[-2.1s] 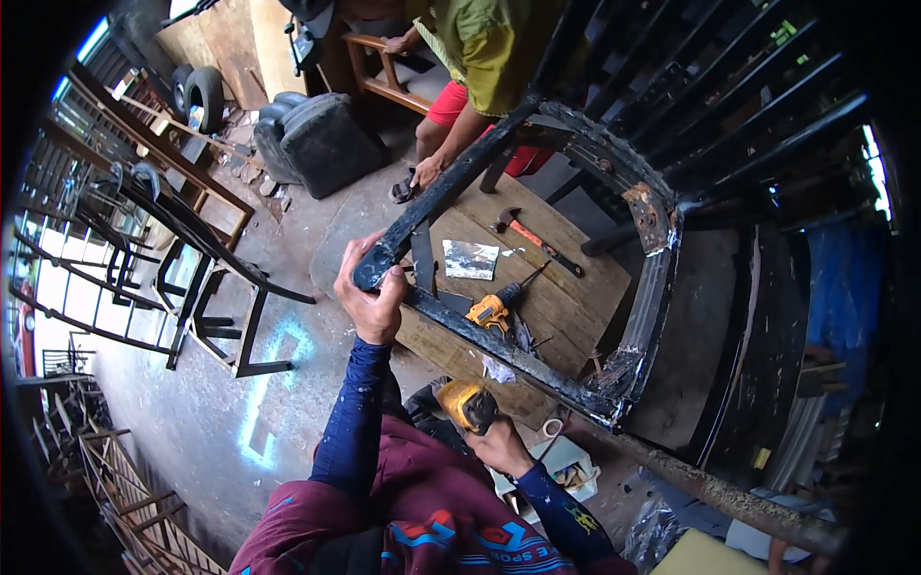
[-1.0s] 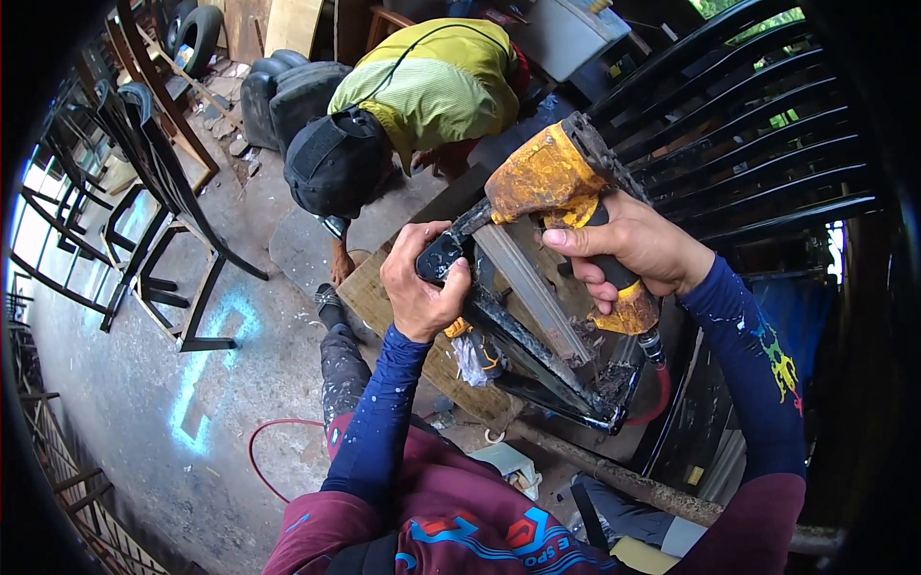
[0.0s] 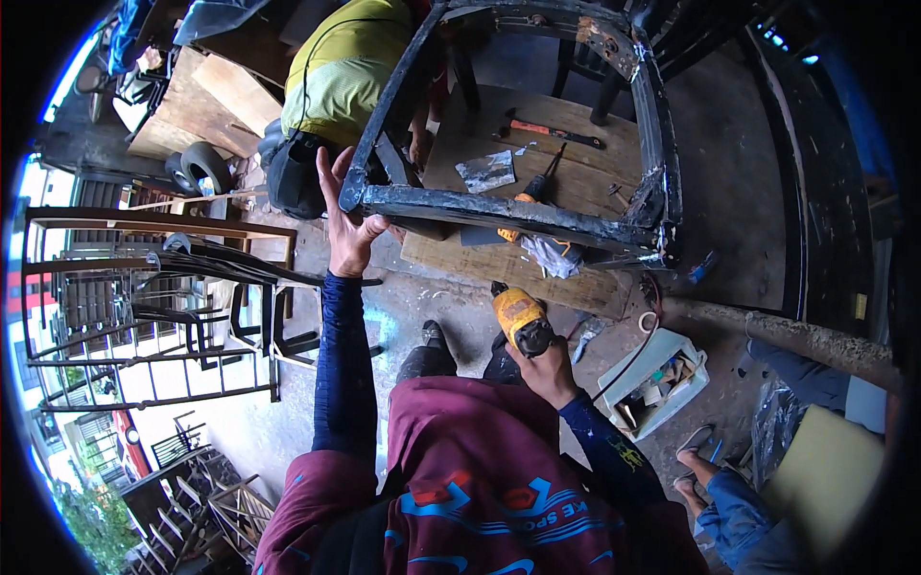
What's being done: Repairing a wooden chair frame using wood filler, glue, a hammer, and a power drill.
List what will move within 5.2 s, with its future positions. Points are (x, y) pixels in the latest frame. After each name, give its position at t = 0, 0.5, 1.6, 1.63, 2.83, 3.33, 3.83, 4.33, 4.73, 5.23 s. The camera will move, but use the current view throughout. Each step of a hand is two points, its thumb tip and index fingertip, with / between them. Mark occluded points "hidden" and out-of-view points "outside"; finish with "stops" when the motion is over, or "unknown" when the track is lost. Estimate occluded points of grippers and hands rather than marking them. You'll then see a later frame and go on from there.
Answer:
yellow pneumatic nail gun: (521, 319) (461, 260) stops
right hand: (512, 349)/(511, 338) (478, 290)/(479, 256) (435, 209)/(456, 186) (435, 208)/(456, 186) (416, 201)/(441, 178) (404, 199)/(424, 180) (428, 215)/(443, 195) (424, 211)/(433, 193) (434, 201)/(445, 181) (452, 194)/(456, 168)

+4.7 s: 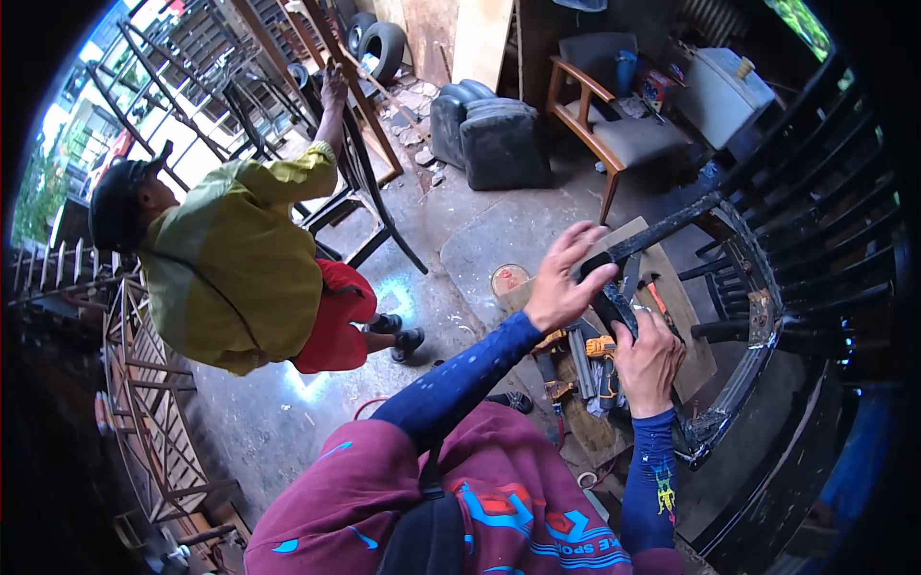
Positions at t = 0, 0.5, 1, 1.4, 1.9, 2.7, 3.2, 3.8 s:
left hand: (611, 274)/(603, 238) (621, 253)/(616, 231) (621, 256)/(614, 227) (621, 256)/(615, 228) (589, 312)/(598, 220) (596, 253)/(617, 212) (596, 219)/(617, 203) (636, 336)/(654, 340)
right hand: (622, 323)/(638, 319) (634, 331)/(649, 319) (633, 333)/(647, 320) (633, 332)/(646, 320) (615, 328)/(629, 318) (631, 229)/(632, 231) (636, 242)/(645, 245) (658, 334)/(670, 338)

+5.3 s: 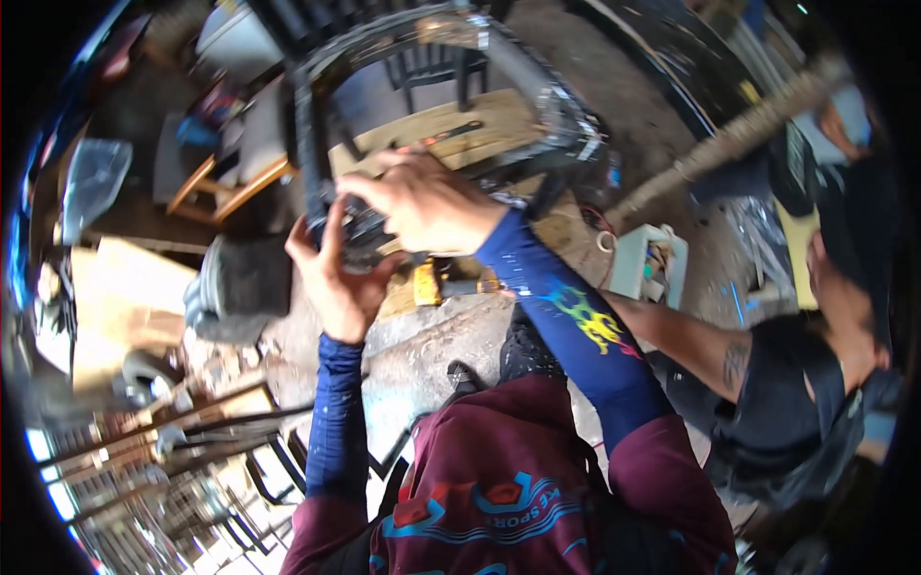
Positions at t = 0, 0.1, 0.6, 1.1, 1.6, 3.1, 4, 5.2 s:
orange cordless drill: hidden hidden hidden (412, 237) (412, 237) (433, 172) (435, 180) (435, 180)
crumpled white rag: (491, 217) (491, 217) (491, 217) (491, 217) (491, 217) (491, 217) (511, 220) hidden
left hand: (391, 258)/(339, 201) (385, 261)/(326, 206) (374, 241)/(279, 240) (348, 228)/(283, 238) (334, 227)/(274, 238) (328, 241)/(266, 255) (326, 238)/(272, 238) (315, 255)/(300, 232)
right hand: (392, 217)/(348, 187) (377, 217)/(329, 190) (386, 221)/(333, 182) (382, 221)/(329, 188) (378, 211)/(353, 173) (457, 168)/(440, 149) (516, 224)/(516, 210) (387, 260)/(387, 256)

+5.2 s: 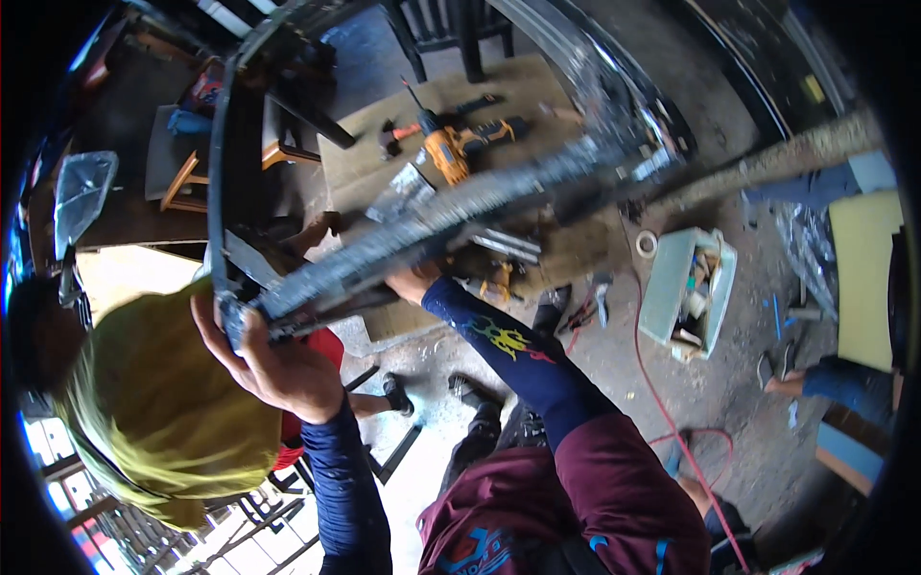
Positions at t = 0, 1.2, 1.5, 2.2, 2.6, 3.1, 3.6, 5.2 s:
flat filler-smeared scraper sheet: (401, 196) (330, 294) (319, 304) (303, 356) (292, 353) (293, 350) (329, 355) (320, 266)
left hand: (252, 321)/(231, 289) (226, 313)/(219, 287) (234, 320)/(229, 282) (229, 291)/(222, 250) (237, 284)/(241, 258) (241, 271)/(246, 251) (267, 247)/(261, 223) (218, 265)/(233, 246)
right hand: (387, 266)/(388, 260) (342, 300)/(327, 282) (328, 322)/(308, 302) (327, 375)/(303, 341) (313, 376)/(284, 342) (319, 364)/(289, 328) (310, 305)/(307, 314) (347, 288)/(325, 272)

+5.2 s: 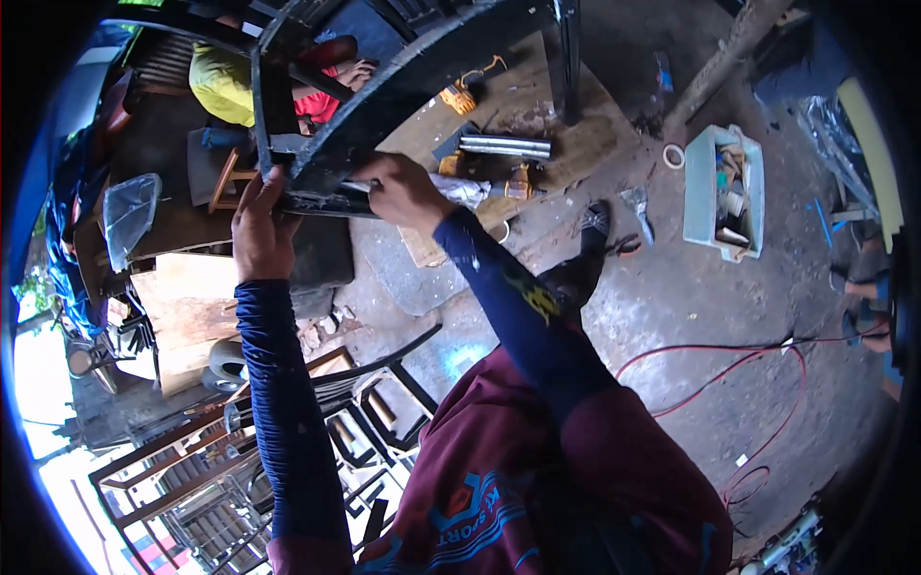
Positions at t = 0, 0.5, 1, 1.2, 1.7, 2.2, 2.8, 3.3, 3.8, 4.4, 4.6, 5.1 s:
flat filler-smeared scraper sheet: (357, 185) (340, 227) (335, 242) (452, 239) (420, 286) (532, 271) (571, 68) (533, 42) (641, 139) (539, 101) stops
left hand: (271, 176)/(282, 168) (283, 184)/(286, 172) (290, 166)/(293, 159) (290, 186)/(292, 175) (415, 307)/(423, 299) (489, 283)/(491, 283) (424, 12)/(420, 0) (478, 66)/(449, 22) (511, 171)/(515, 166) (578, 211)/(577, 235) (591, 232)/(587, 253) (541, 178)/(552, 170)
right hand: (380, 193)/(360, 183) (351, 255)/(343, 209) (362, 252)/(332, 235) (465, 250)/(436, 225) (455, 230)/(438, 200) (536, 235)/(520, 217) (558, 104)/(565, 59) (512, 68)/(549, 23) (648, 138)/(661, 115) (550, 90)/(546, 83) (561, 71)/(558, 62) outside/(536, 12)

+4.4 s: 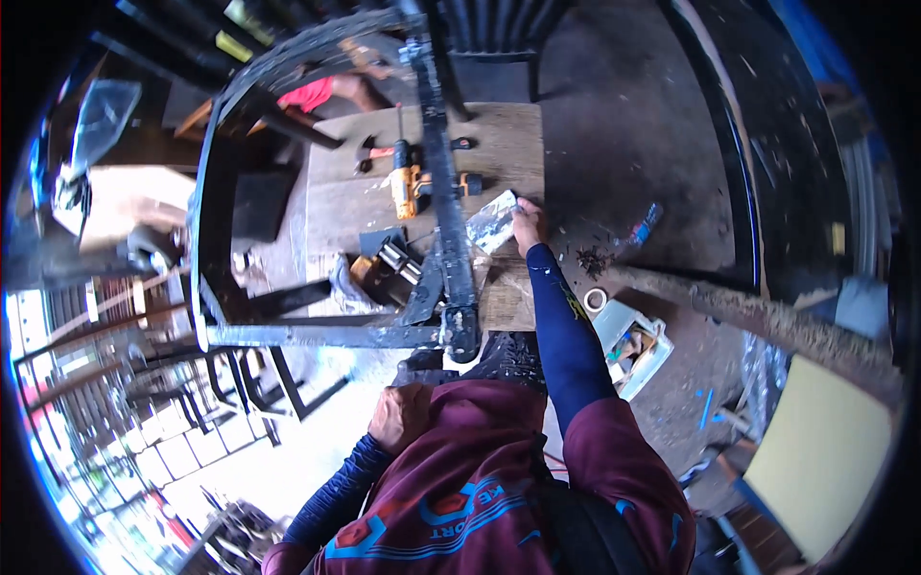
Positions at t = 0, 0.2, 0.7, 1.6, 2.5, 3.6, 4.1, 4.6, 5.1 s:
left hand: (428, 390)/(419, 403) (431, 405)/(422, 412) (406, 370)/(419, 365) (424, 394)/(429, 375) (372, 395)/(363, 401) (368, 430)/(374, 432) (412, 421)/(420, 433) (395, 445)/(396, 447) (385, 523)/(388, 521)
right hand: (516, 208)/(519, 196) (535, 206)/(542, 191) (510, 237)/(488, 255) (464, 238)/(457, 239) (402, 285)/(412, 268) (404, 321)/(410, 299) (407, 324)/(412, 312) (409, 339)/(407, 327) (395, 263)/(400, 252)

